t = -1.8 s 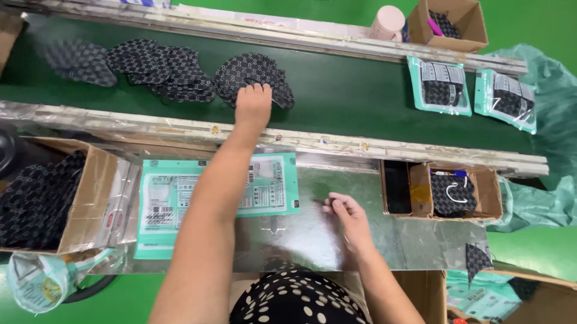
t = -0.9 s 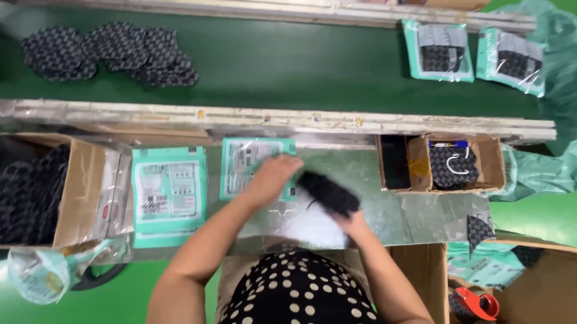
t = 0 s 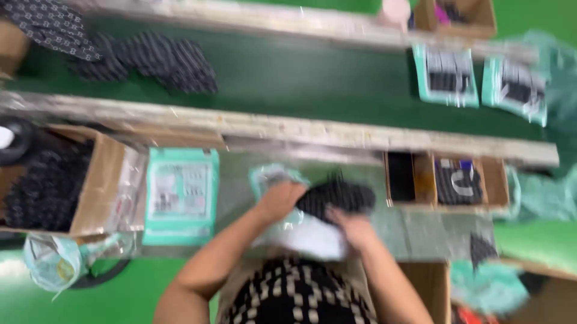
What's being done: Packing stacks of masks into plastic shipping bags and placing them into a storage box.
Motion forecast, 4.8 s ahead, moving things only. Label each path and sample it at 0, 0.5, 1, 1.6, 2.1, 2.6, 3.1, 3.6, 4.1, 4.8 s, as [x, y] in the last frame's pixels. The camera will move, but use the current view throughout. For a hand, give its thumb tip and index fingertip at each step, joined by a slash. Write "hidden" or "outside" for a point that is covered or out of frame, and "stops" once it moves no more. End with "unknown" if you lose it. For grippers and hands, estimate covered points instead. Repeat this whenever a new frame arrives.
stack of black patterned masks: [336, 199] [339, 201] [341, 199] [303, 233] [296, 242] [298, 220] [264, 251] [243, 260] [236, 262] [300, 181]
teal plastic bag: [278, 187] [274, 197] [291, 183] [267, 252] [273, 250] [288, 242] [282, 226] [269, 239] [256, 243] [313, 178]
left hand: [295, 200]/[302, 193] [306, 215]/[313, 210] [298, 201]/[295, 203] [288, 213]/[283, 210] [292, 213]/[290, 212] [290, 201]/[288, 199] [298, 201]/[288, 190] [292, 213]/[286, 211] [289, 217]/[285, 217] [152, 192]/[149, 186]
right hand: [335, 216]/[332, 206] [327, 218]/[324, 216] [331, 213]/[329, 208] [312, 234]/[311, 226] [309, 239]/[305, 218] [327, 215]/[320, 206] [318, 207]/[317, 197] [305, 208]/[303, 201] [308, 208]/[306, 206] [359, 185]/[354, 177]

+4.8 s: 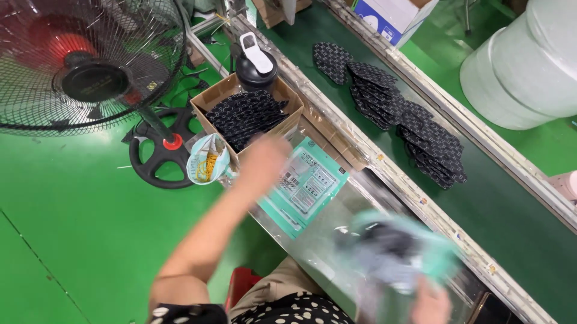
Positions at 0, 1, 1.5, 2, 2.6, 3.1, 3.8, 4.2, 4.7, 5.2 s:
stack of black patterned masks: [389, 245] hidden hidden hidden outside stops
teal plastic bag: [397, 250] hidden hidden hidden outside stops
stack of black patterned masks: [245, 117] [381, 238] [362, 239] [358, 241] [363, 248] [395, 248] [341, 275] [336, 265] [342, 255] outside
teal plastic bag: [305, 184] [305, 184] [305, 184] [305, 184] [312, 171] [369, 207] [344, 265] [345, 267] [351, 260] outside
stack of black patterned masks: [431, 144] [431, 144] [431, 144] [431, 144] [431, 144] [431, 144] [431, 144] [431, 144] [431, 144] [421, 130]
left hand: [284, 160]/[284, 154] [340, 218]/[357, 210] [341, 241]/[362, 218] [320, 188]/[325, 176] [315, 158]/[313, 150] [349, 240]/[360, 241] [374, 266]/[371, 260] [367, 260]/[365, 253] [370, 244]/[368, 239] [406, 164]/[418, 128]
right hand: [419, 287]/[419, 276] [357, 250]/[413, 227] [343, 263]/[363, 245] [350, 257]/[352, 245] [348, 260]/[363, 253] [356, 249]/[357, 242] [335, 274]/[339, 261] [365, 264]/[371, 248] [360, 262]/[364, 256] [417, 287]/[421, 276]

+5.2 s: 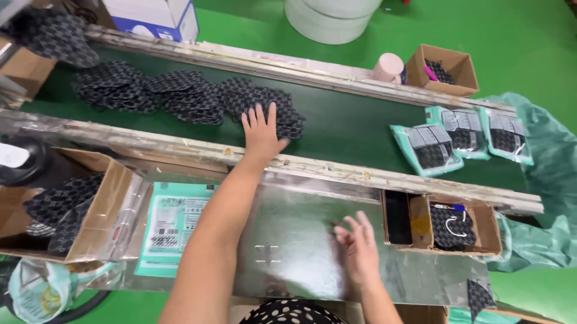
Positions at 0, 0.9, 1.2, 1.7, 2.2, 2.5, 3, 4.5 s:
stack of black patterned masks: [263, 108] [305, 227] [298, 234] [318, 222] [308, 226] [308, 217] [303, 222] [277, 257]
teal plastic bag: [176, 228] [176, 228] [176, 228] [176, 228] [195, 192] [248, 204] [252, 218] [280, 252]
left hand: [286, 136]/[271, 101] [289, 240]/[287, 203] [288, 268]/[292, 207] [204, 185]/[205, 176] [220, 185]/[213, 185] [258, 236]/[267, 228] [274, 239]/[279, 227] [283, 233]/[282, 229]
right hand: [358, 227]/[358, 214] [308, 245]/[331, 211] [298, 243]/[294, 223] [309, 235]/[312, 229] [302, 247]/[300, 231] [301, 234]/[300, 225] [288, 243]/[286, 236] [291, 237]/[288, 234]

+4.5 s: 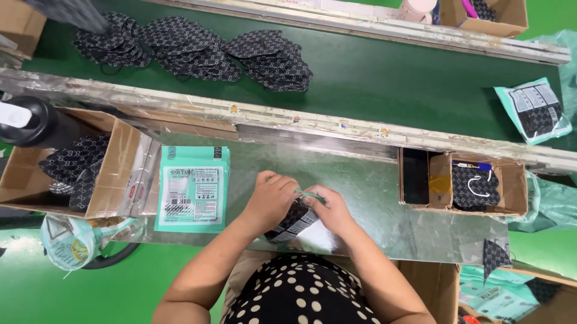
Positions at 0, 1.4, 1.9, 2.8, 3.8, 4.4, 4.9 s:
stack of black patterned masks: [290, 221] [294, 219] [293, 214] [510, 93] stops
teal plastic bag: [293, 216] [292, 216] [293, 212] [514, 90] stops
stack of black patterned masks: [272, 60] [272, 60] [272, 60] [337, 68] [307, 202] [320, 195] [318, 200]
left hand: [297, 196]/[296, 192] [299, 196]/[298, 193] [296, 194]/[294, 193] [349, 105]/[351, 67] [290, 199]/[298, 179] [206, 161]/[196, 152] [209, 163]/[202, 160]
right hand: [305, 200]/[303, 197] [307, 201]/[304, 194] [308, 200]/[310, 198] [356, 205]/[353, 197] [310, 201]/[331, 170] [320, 201]/[320, 180] [329, 208]/[330, 193]

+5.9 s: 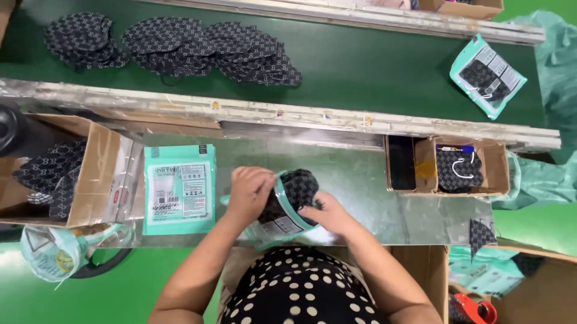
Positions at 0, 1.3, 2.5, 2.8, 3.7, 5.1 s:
stack of black patterned masks: [290, 194] [321, 168] [478, 74] stops
teal plastic bag: [269, 214] [328, 166] [476, 69] stops
stack of black patterned masks: [253, 54] [253, 54] [293, 201] [289, 202] [296, 198] [272, 215]
teal plastic bag: [179, 189] [179, 189] [179, 189] [179, 189] [168, 186] [261, 209]
left hand: [274, 185]/[274, 185] [278, 154]/[272, 138] [280, 199]/[269, 159] [290, 218]/[286, 175] [191, 161]/[177, 160] [277, 190]/[277, 186]
right hand: [301, 213]/[297, 205] [343, 185]/[341, 184] [295, 215]/[304, 184] [291, 212]/[305, 181] [310, 189]/[307, 174] [282, 217]/[278, 208]

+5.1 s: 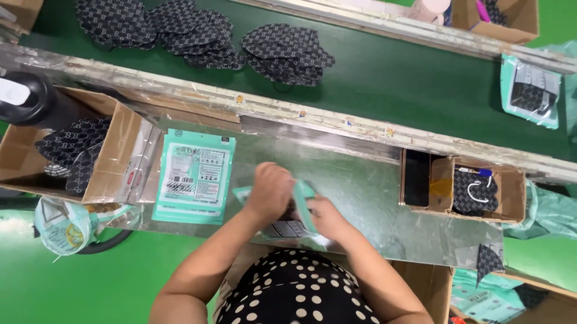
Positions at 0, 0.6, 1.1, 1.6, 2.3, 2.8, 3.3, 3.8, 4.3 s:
stack of black patterned masks: [290, 216] [290, 221] [413, 128] [481, 81] stops
teal plastic bag: [281, 209] [296, 216] [403, 127] [484, 76] stops
stack of black patterned masks: [287, 54] [287, 54] [287, 54] [350, 134] [309, 208] [315, 200] [335, 181] [311, 196] [280, 214]
teal plastic bag: [195, 176] [195, 176] [195, 176] [195, 176] [195, 176] [199, 176] [265, 178] [276, 207] [282, 203]
left hand: [296, 191]/[295, 187] [300, 198]/[297, 194] [287, 107]/[275, 80] [321, 147]/[337, 140] [290, 196]/[298, 175] [210, 144]/[200, 140] [278, 200]/[286, 193] [287, 183]/[287, 180] [289, 179]/[286, 175]
right hand: [296, 219]/[293, 209] [314, 203]/[313, 199] [387, 177]/[381, 171] [350, 187]/[392, 165] [310, 201]/[314, 180] [316, 203]/[320, 189] [324, 191]/[325, 184] [303, 216]/[302, 197] [306, 219]/[305, 209]

